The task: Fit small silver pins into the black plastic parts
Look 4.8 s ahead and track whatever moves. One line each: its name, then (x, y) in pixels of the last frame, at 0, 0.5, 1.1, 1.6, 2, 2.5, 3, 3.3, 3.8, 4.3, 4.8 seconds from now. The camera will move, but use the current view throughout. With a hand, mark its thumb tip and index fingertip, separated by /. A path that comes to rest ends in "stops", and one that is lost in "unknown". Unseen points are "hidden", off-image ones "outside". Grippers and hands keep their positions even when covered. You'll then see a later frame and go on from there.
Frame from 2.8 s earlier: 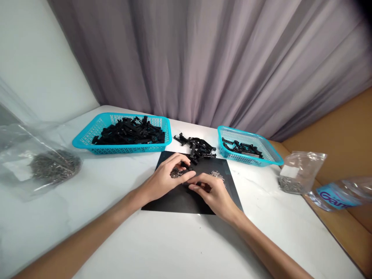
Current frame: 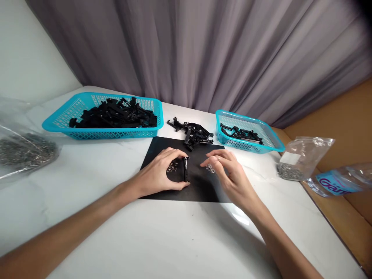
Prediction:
black plastic part: (185, 170) (185, 168) (181, 161) (183, 160) (183, 162) (184, 163) (185, 166) (189, 169) (193, 174) stops
thin metal tool with white tip: (198, 177) (196, 174) (227, 158) hidden hidden hidden hidden hidden hidden hidden hidden
left hand: (187, 183)/(189, 160) (187, 180)/(187, 159) (186, 173)/(183, 153) (187, 172)/(183, 152) (188, 173)/(183, 154) (188, 176)/(184, 156) (189, 178)/(186, 157) (192, 183)/(190, 160) (195, 189)/(194, 162) (195, 191)/(196, 162) (194, 189)/(198, 164)
right hand: (211, 159)/(202, 170) (199, 168)/(194, 176) (233, 146)/(221, 159) (219, 169)/(208, 165) (210, 168)/(206, 170) (207, 171)/(202, 172) (216, 164)/(213, 165) (215, 164)/(212, 167) (207, 168)/(202, 162) (207, 167)/(202, 163) (207, 166)/(199, 167)

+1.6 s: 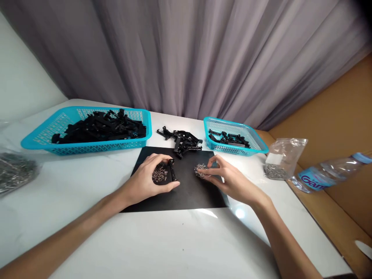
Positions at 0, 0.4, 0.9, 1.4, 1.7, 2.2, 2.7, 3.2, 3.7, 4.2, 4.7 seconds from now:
black plastic part: (173, 170) (173, 172) (174, 173) (175, 176) (179, 179) (183, 184) (183, 185) (183, 186) (183, 187) (183, 187) (182, 184)
thin metal tool with white tip: hidden hidden hidden hidden hidden hidden hidden hidden hidden (195, 178) (196, 191)
left hand: (177, 182)/(172, 162) (178, 183)/(173, 164) (179, 186)/(174, 166) (179, 188)/(176, 166) (182, 193)/(180, 169) (185, 198)/(184, 172) (185, 200)/(186, 172) (184, 199)/(187, 173) (184, 197)/(187, 172) (184, 198)/(187, 174) (184, 197)/(186, 170)
right hand: (208, 176)/(198, 173) (200, 176)/(197, 178) (197, 179)/(193, 180) (206, 171)/(203, 172) (204, 171)/(201, 174) (196, 176)/(192, 171) (195, 175)/(191, 172) (195, 175)/(187, 176) (192, 174)/(186, 177) (193, 176)/(188, 178) (191, 178)/(182, 176)

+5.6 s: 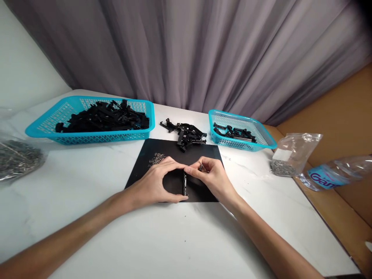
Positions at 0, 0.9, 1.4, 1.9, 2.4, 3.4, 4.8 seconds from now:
black plastic part: (185, 183) (184, 179) (183, 178) (234, 130) (244, 133) hidden hidden
black plastic part: hidden hidden hidden hidden (166, 126) (169, 133) (159, 159)
thin metal tool with white tip: hidden (192, 166) hidden hidden hidden hidden (183, 178)
left hand: (184, 195)/(189, 169) (186, 194)/(186, 168) (184, 191)/(185, 167) (172, 154)/(173, 146) (169, 128)/(169, 121) (166, 137)/(168, 139) (173, 161)/(163, 160)
right hand: (186, 166)/(192, 174) (197, 160)/(195, 164) (208, 153)/(203, 167) (235, 133)/(232, 135) (241, 134)/(239, 134) (212, 151)/(208, 152) (180, 179)/(176, 173)

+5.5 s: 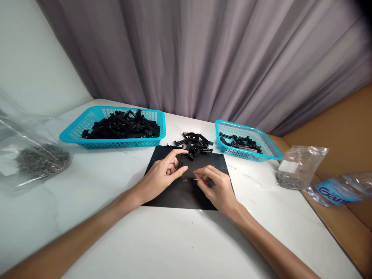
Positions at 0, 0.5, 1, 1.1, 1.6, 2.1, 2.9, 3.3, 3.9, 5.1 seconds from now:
black plastic part: (176, 165) (189, 169) (184, 164) (182, 163) (188, 171) (189, 172) (189, 181) (187, 174) (185, 173) (185, 169)
thin metal tool with white tip: (199, 180) (199, 175) hidden hidden hidden (201, 183) (201, 187) (212, 172) (198, 180) (226, 172)
left hand: (187, 167)/(189, 154) (190, 168)/(192, 152) (190, 166)/(194, 164) (188, 163)/(194, 166) (193, 184)/(192, 155) (187, 181)/(195, 159) (189, 186)/(199, 168) (188, 186)/(191, 160) (184, 181)/(188, 162) (187, 178)/(187, 158)
right hand: (200, 178)/(194, 178) (201, 175)/(195, 176) (202, 171)/(201, 173) (202, 170)/(201, 173) (200, 172)/(199, 176) (192, 184)/(190, 185) (189, 191)/(194, 193) (214, 165)/(207, 174) (203, 177)/(199, 181) (223, 175)/(213, 170)

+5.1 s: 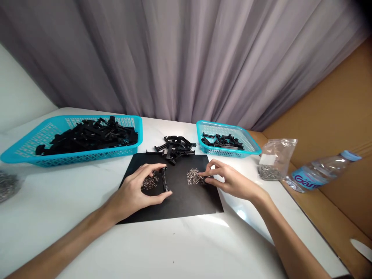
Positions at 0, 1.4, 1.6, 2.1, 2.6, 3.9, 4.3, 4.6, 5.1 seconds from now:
black plastic part: (164, 180) (179, 197) (178, 195) (178, 192) (179, 193) (179, 194) (177, 193) (177, 192) (178, 197)
left hand: (167, 189)/(166, 167) (182, 212)/(182, 180) (182, 210)/(181, 179) (181, 207)/(180, 177) (182, 208)/(180, 179) (182, 207)/(180, 181) (181, 207)/(179, 179) (180, 208)/(178, 178) (180, 211)/(181, 183)
right hand: (205, 180)/(195, 176) (186, 180)/(186, 181) (188, 178)/(188, 180) (186, 183)/(189, 177) (183, 180)/(182, 181) (185, 184)/(178, 186) (183, 187)/(174, 183) (183, 180)/(179, 179) (178, 185)/(184, 182)

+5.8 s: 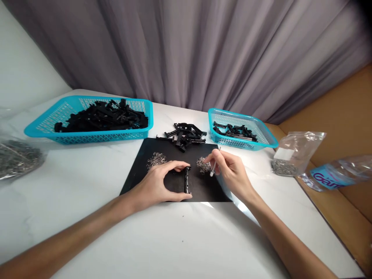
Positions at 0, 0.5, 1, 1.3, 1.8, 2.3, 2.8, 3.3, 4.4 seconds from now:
black plastic part: (187, 180) (187, 181) (186, 182) (185, 181) (181, 171) (243, 129) hidden hidden hidden
black plastic part: hidden hidden hidden hidden hidden (168, 133) (168, 132) (170, 150) (178, 169)
thin metal tool with white tip: (215, 163) (197, 165) (195, 168) (194, 167) (190, 172) (190, 172) (190, 172) (189, 172) (190, 175)
left hand: (189, 197)/(188, 168) (190, 197)/(189, 169) (190, 197)/(189, 169) (190, 197)/(188, 170) (188, 189)/(185, 164) (163, 140)/(168, 139) (165, 140)/(166, 142) (177, 155)/(177, 144) (182, 183)/(185, 151)
right hand: (211, 152)/(204, 164) (201, 160)/(198, 163) (198, 162)/(195, 166) (197, 163)/(193, 166) (183, 176)/(184, 173) (243, 127)/(238, 128) (175, 183)/(168, 171) (187, 170)/(182, 172) (183, 177)/(183, 180)

